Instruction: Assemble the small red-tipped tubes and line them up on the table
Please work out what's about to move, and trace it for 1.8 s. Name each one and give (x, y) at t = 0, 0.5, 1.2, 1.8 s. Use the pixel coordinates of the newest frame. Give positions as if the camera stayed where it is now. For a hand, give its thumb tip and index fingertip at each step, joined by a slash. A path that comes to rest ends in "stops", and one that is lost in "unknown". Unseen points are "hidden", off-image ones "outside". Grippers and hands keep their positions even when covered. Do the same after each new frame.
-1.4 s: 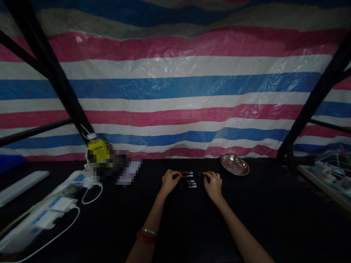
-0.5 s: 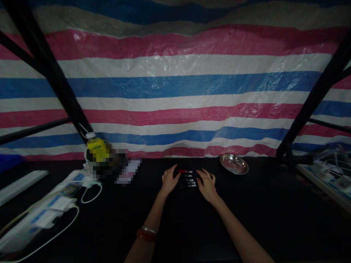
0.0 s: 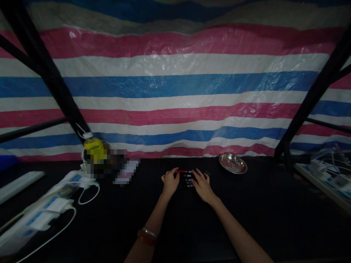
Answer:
right hand: (193, 180)/(190, 170) (192, 176)/(192, 168) (195, 174)/(193, 173) (199, 171)/(198, 169)

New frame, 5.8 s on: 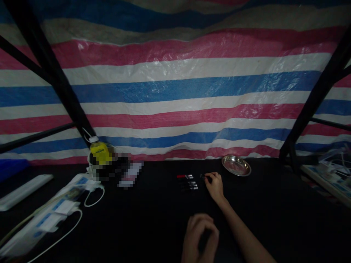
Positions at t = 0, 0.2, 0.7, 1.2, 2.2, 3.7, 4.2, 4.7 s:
small dark cap: (203, 176) (204, 176) (211, 174) (210, 176) (202, 177) (204, 174) stops
right hand: (207, 178)/(205, 175) (210, 177)/(206, 174) (216, 176)/(212, 172) (214, 176)/(211, 173) (203, 180)/(202, 177) (206, 175)/(206, 172) (203, 176)/(202, 172) (204, 175)/(204, 168)

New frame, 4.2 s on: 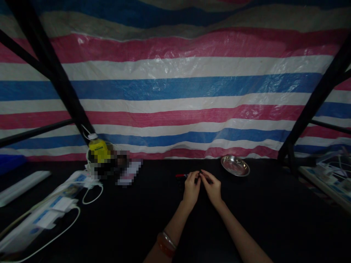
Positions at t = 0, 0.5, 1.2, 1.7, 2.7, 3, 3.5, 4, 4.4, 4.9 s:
black tube with white end: hidden (193, 187) (193, 185) (188, 179) stops
left hand: (198, 177)/(201, 174) (199, 189)/(198, 185) (193, 188)/(193, 187) (190, 181)/(190, 178) stops

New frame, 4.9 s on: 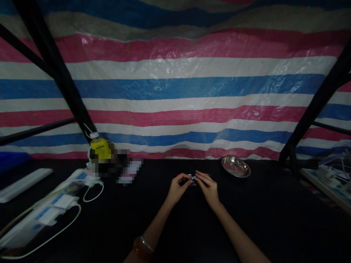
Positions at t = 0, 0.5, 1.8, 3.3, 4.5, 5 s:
black tube with white end: (190, 178) (191, 178) (188, 184) (187, 188) stops
left hand: (192, 181)/(191, 179) (194, 182)/(194, 179) (179, 181)/(178, 182) (176, 176)/(173, 182) (172, 167)/(170, 173) (168, 162)/(168, 170)
right hand: (197, 179)/(195, 174) (197, 180)/(195, 173) (195, 182)/(194, 181) (190, 186)/(188, 181) (166, 192)/(160, 183) (209, 176)/(209, 171)

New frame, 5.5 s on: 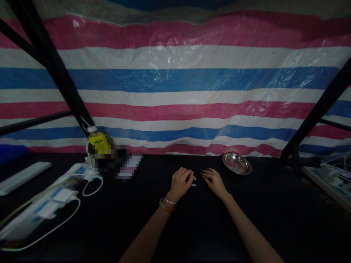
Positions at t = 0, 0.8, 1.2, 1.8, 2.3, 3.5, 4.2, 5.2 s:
left hand: (192, 173)/(192, 178) (197, 179)/(198, 178) (201, 186)/(203, 176) (202, 185)/(206, 182) (204, 189)/(207, 191) (195, 174)/(196, 172) (196, 174)/(195, 173) (197, 176)/(200, 173)
right hand: (203, 177)/(199, 174) (204, 178)/(201, 176) (210, 173)/(207, 171) (209, 176)/(207, 175) (209, 175)/(208, 176) (204, 176)/(200, 171) (203, 178)/(199, 174) (201, 180)/(197, 173)

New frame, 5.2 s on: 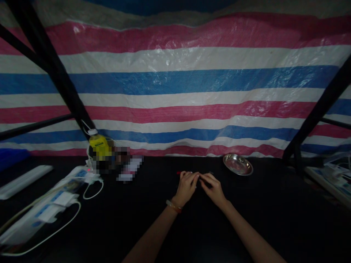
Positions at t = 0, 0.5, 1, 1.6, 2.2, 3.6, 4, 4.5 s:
black tube with white end: hidden (192, 180) (192, 180) (192, 180) (193, 176) (193, 171) (194, 171) (196, 170)
small dark cap: (200, 178) (199, 178) (198, 180) (197, 180) (199, 176) (200, 173) (202, 172) (201, 169)
left hand: (197, 177)/(201, 174) (185, 172)/(184, 171) (184, 174)/(183, 172) (184, 174)/(183, 174) (186, 174)/(186, 172) (187, 174)/(190, 168) (189, 174)/(193, 169) (193, 176)/(196, 171)
right hand: (202, 181)/(198, 175) (202, 180)/(199, 178) (199, 181)/(197, 180) (199, 182)/(196, 180) (202, 177)/(201, 175) (204, 176)/(201, 174) (208, 176)/(203, 171) (207, 177)/(204, 169)

